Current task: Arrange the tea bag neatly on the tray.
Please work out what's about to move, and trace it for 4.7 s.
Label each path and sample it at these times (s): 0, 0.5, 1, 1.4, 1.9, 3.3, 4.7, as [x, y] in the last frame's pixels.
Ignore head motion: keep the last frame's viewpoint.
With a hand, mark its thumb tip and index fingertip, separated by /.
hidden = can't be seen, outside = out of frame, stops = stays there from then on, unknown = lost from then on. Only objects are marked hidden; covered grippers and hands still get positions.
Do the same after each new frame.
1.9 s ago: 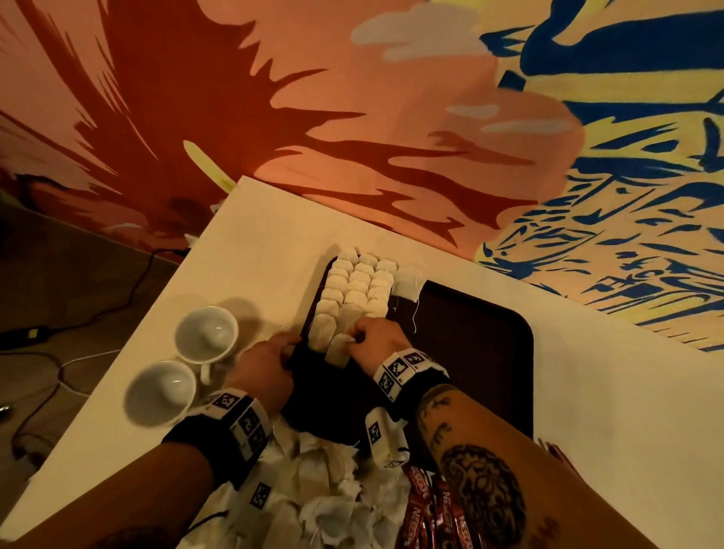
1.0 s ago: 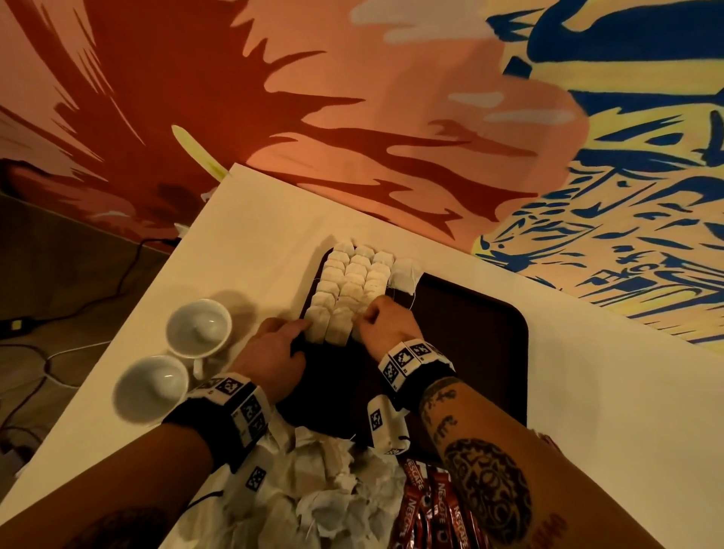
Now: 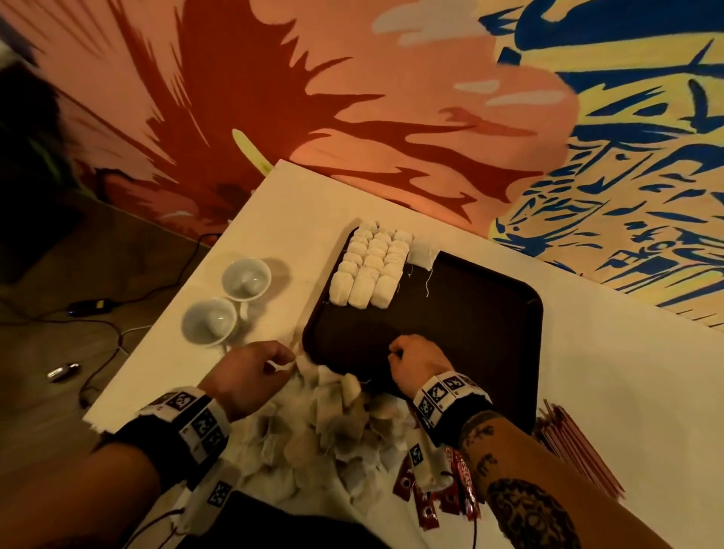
white tea bag: hidden hidden hidden hidden [326, 304] [375, 314] [375, 321]
white tea bag: hidden hidden hidden [265, 348] [306, 290] [336, 309] [298, 305]
left hand: [291, 371]/[296, 359] [273, 512]/[262, 403] [270, 419]/[286, 396] [279, 356]/[285, 346] [325, 292]/[328, 286] [358, 318]/[358, 317] [325, 303]/[323, 313]
right hand: [392, 351]/[390, 345] [397, 358]/[393, 347] [396, 359]/[393, 350] [401, 348]/[391, 342] [305, 328]/[322, 297] [376, 308]/[375, 307] [374, 311]/[380, 313]

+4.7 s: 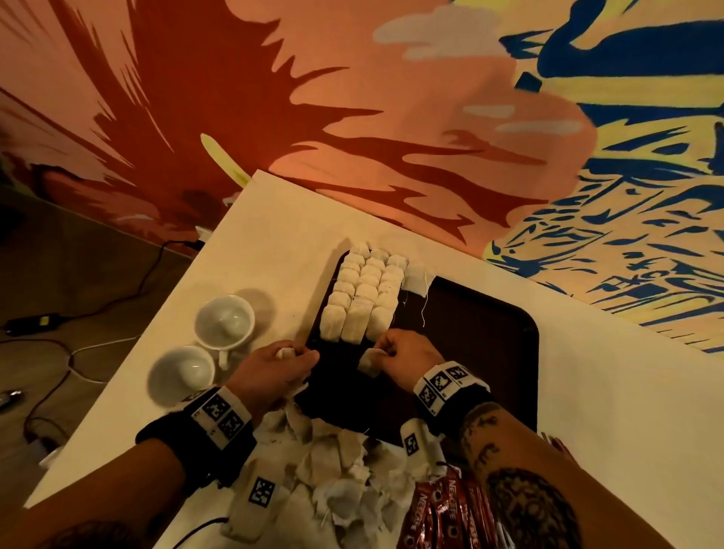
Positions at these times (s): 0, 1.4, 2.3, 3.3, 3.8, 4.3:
white tea bag: [371, 362] hidden [376, 330] stops
white tea bag: hidden [333, 365] [381, 400] [327, 341] [329, 331] hidden
white tea bag: [286, 353] hidden [334, 391] [278, 351] [291, 339] [300, 326]
left hand: [317, 350]/[314, 361] [330, 344]/[345, 343] [370, 403]/[367, 398] [292, 354]/[294, 340] [304, 339]/[307, 329] [325, 322]/[331, 322]
right hand: [370, 352]/[376, 356] [332, 374]/[329, 354] [383, 386]/[384, 387] [330, 331]/[330, 331] [334, 332]/[339, 313] [333, 323]/[336, 318]

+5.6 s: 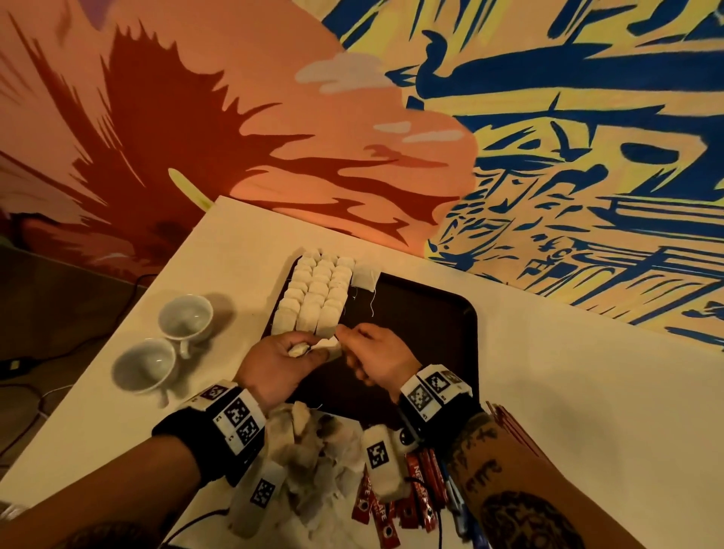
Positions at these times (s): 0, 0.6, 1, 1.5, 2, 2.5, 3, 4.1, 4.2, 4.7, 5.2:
white tea bag: [327, 346] [312, 360] [296, 352] [301, 325] stops
white tea bag: hidden hidden hidden hidden hidden [296, 338] [328, 341] [324, 358] [325, 351] [326, 338] [324, 330]
white tea bag: [299, 350] [253, 341] [237, 323] [247, 327] [258, 331] hidden hidden [272, 334] [269, 330] [270, 325] [280, 328]
left hand: [329, 348]/[328, 342] [270, 330]/[267, 350] [246, 320]/[249, 331] [253, 316]/[257, 324] [257, 300]/[274, 323] [267, 294]/[321, 315] [322, 341]/[322, 352] [280, 335]/[283, 328] [277, 329]/[280, 326] [277, 326]/[278, 326] [286, 330]/[289, 324]
right hand: [335, 326]/[340, 346] [307, 358]/[312, 354] [301, 344]/[303, 343] [306, 321]/[312, 319] [295, 299]/[303, 289] [282, 342]/[276, 327] [320, 323]/[320, 312] [325, 344]/[325, 344] [324, 336]/[327, 336] [322, 324]/[326, 321] [318, 301]/[319, 301]

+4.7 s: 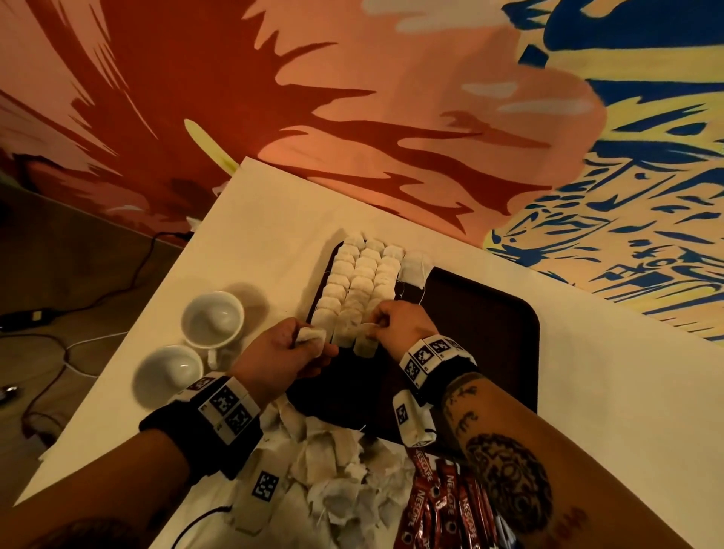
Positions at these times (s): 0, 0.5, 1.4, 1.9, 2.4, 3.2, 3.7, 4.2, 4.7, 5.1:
white tea bag: [311, 337] [325, 346] [357, 385] [357, 380] [350, 359] [342, 340] stops
left hand: [319, 340]/[320, 338] [332, 349]/[335, 341] [366, 372]/[373, 356] [364, 392]/[366, 386] [301, 354]/[309, 349] [283, 372]/[289, 363] [275, 378]/[281, 368] outside/[278, 424] [277, 464]/[286, 435] [282, 424]/[276, 424]
right hand: [366, 328]/[370, 325] [366, 308]/[366, 307] [358, 407]/[365, 374] [357, 386]/[364, 379] [348, 354]/[350, 352] [345, 331]/[350, 329] [368, 350]/[372, 342] [385, 416]/[380, 397] [384, 418]/[377, 398] [384, 392]/[370, 377]

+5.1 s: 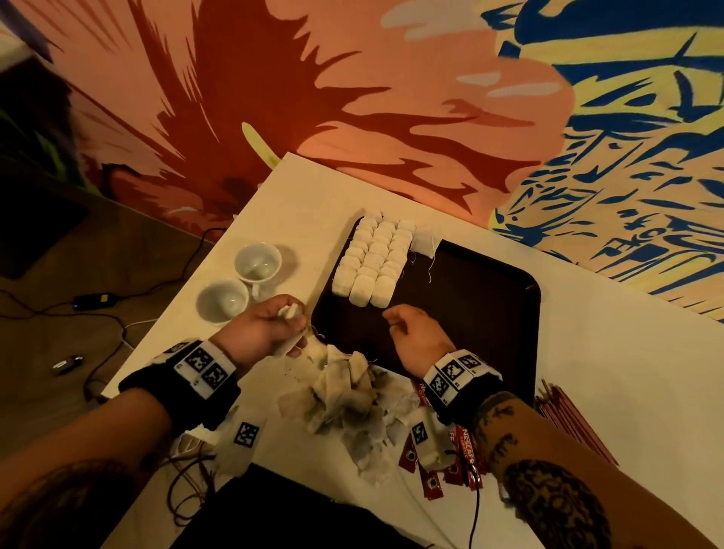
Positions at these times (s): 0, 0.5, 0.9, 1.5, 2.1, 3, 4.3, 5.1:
white tea bag: hidden [334, 297] [350, 294] [384, 285] [349, 310] [337, 288] hidden [343, 279]
white tea bag: hidden hidden hidden hidden hidden hidden [386, 286] [395, 308]
white tea bag: [290, 324] [304, 315] [315, 309] [330, 299] [323, 313] [296, 293] [359, 308] [362, 306]
left hand: [309, 324]/[304, 324] [340, 273]/[351, 278] [363, 269]/[365, 274] [344, 287]/[347, 270] [354, 320]/[348, 319] [322, 291]/[315, 299] [376, 269]/[389, 281] [390, 314]/[378, 295]
right hand: [393, 325]/[381, 315] [347, 285]/[351, 283] [366, 286]/[370, 279] [396, 272]/[385, 270] [340, 310]/[345, 302] [337, 280]/[341, 279] [373, 288]/[384, 286] [394, 291]/[392, 296]

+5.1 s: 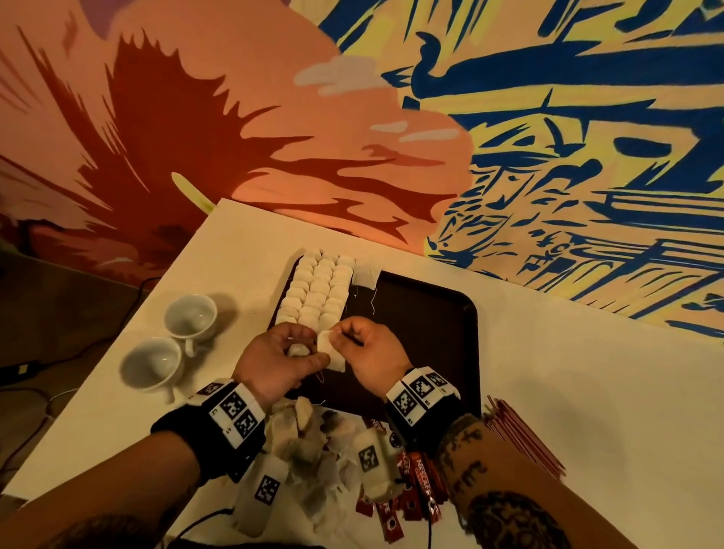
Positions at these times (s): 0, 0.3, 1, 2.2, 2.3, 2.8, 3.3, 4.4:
white tea bag: [330, 350] [327, 385] [321, 346] [313, 337] hidden hidden hidden hidden
white tea bag: [299, 351] [283, 362] [272, 339] [286, 347] [287, 339] [308, 344] [325, 356] [301, 349]
left hand: [328, 355]/[315, 337] [309, 365]/[302, 356] [278, 340]/[278, 326] [295, 351]/[287, 324] [304, 352]/[292, 316] [302, 339]/[300, 332] [321, 357]/[312, 328] [255, 366]/[258, 341]
right hand: [330, 332]/[328, 337] [322, 370]/[318, 363] [320, 341]/[317, 338] [300, 324]/[310, 318] [290, 329]/[295, 332] [310, 353]/[322, 347] [318, 350]/[324, 347] [305, 336]/[306, 336]

